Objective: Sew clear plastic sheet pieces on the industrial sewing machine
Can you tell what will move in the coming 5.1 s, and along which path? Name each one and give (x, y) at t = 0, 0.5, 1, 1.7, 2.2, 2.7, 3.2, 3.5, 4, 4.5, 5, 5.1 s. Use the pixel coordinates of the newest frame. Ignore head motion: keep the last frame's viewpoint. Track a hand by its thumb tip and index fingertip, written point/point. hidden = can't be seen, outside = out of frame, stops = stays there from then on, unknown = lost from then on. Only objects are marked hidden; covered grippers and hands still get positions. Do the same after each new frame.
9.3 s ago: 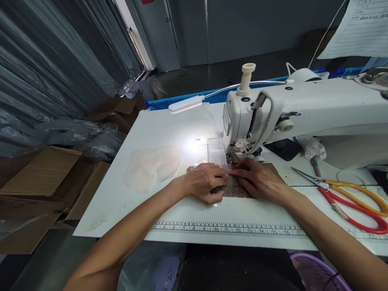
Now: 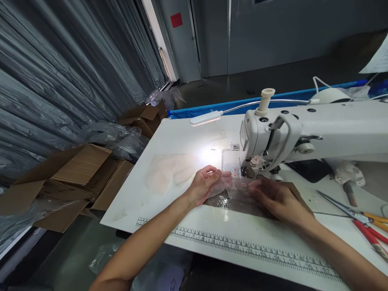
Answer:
clear plastic sheet piece: (233, 191) (252, 193) (251, 182) (233, 194) (232, 186) (232, 186) (231, 188) (231, 185) (236, 189) stops
left hand: (225, 172)/(219, 176) (236, 192)/(237, 186) (235, 164)/(238, 167) (230, 200)/(228, 178) (225, 184)/(216, 164) (225, 182)/(216, 166) (224, 182)/(215, 165) (219, 172)/(218, 162) (241, 184)/(240, 177) (242, 186)/(242, 174) stops

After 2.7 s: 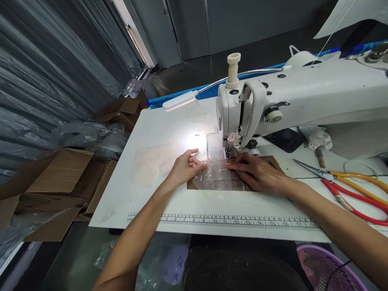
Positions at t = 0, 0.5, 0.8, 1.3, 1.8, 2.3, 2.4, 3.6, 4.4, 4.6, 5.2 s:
clear plastic sheet piece: (216, 168) (216, 170) (215, 168) (221, 171) (221, 171) (221, 171) (221, 170) (222, 171) (223, 170) (222, 169) (221, 160)
left hand: (209, 166)/(200, 152) (209, 166)/(200, 151) (202, 157)/(201, 148) (225, 165)/(224, 158) (226, 167)/(226, 155) (226, 167)/(227, 156) (226, 167)/(227, 156) (227, 168)/(226, 156) (225, 173)/(226, 165) (226, 169)/(225, 161) (228, 164)/(224, 156)
right hand: (239, 174)/(226, 168) (242, 184)/(228, 180) (242, 183)/(228, 179) (239, 178)/(228, 174) (238, 175)/(226, 169) (238, 175)/(226, 170) (238, 175)/(226, 170) (238, 176)/(227, 170) (238, 175)/(227, 165) (239, 176)/(226, 165) (239, 172)/(229, 163)

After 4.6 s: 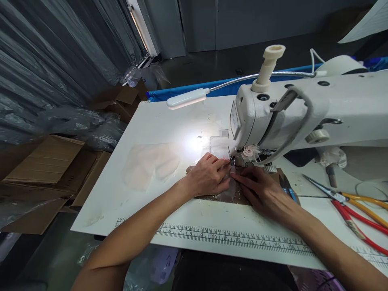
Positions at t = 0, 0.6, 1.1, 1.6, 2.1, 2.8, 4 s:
clear plastic sheet piece: (226, 178) (225, 168) (224, 167) (228, 177) (227, 174) (226, 170) (221, 162)
left hand: (230, 179)/(229, 170) (233, 174)/(228, 163) (227, 179)/(223, 180) (227, 190)/(229, 187) (226, 194)/(227, 188) (227, 189)/(231, 178) (230, 183)/(229, 165)
right hand: (244, 188)/(231, 175) (245, 184)/(234, 173) (254, 175)/(247, 177) (247, 182)/(232, 175) (243, 183)/(230, 175) (244, 183)/(231, 175) (248, 175)/(245, 161)

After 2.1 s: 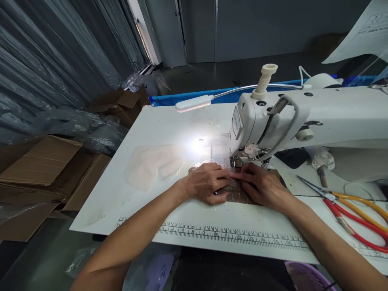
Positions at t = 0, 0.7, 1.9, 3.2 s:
clear plastic sheet piece: (228, 174) (227, 170) (222, 163) (210, 127)
left hand: (227, 192)/(228, 187) (228, 188)/(231, 177) (231, 182)/(230, 165) (217, 127)/(212, 129)
right hand: (243, 182)/(231, 175) (244, 183)/(231, 175) (248, 175)/(245, 162) (274, 186)/(270, 176)

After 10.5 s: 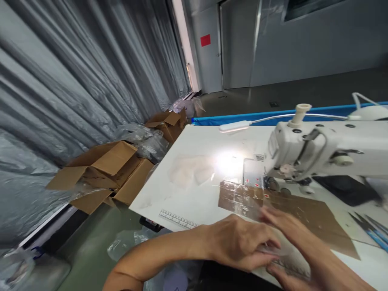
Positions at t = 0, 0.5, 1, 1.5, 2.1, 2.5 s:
clear plastic sheet piece: (276, 242) (270, 196) (269, 190) (256, 199) (253, 196) (253, 193)
left hand: (273, 254)/(273, 244) (250, 186)/(252, 180) (249, 174)/(254, 170) (252, 186)/(250, 190) (247, 192)/(242, 178) (246, 191)/(241, 179)
right hand: (283, 270)/(268, 223) (289, 199)/(292, 206) (286, 203)/(301, 212) (265, 197)/(261, 195) (274, 204)/(261, 193) (277, 207)/(262, 194)

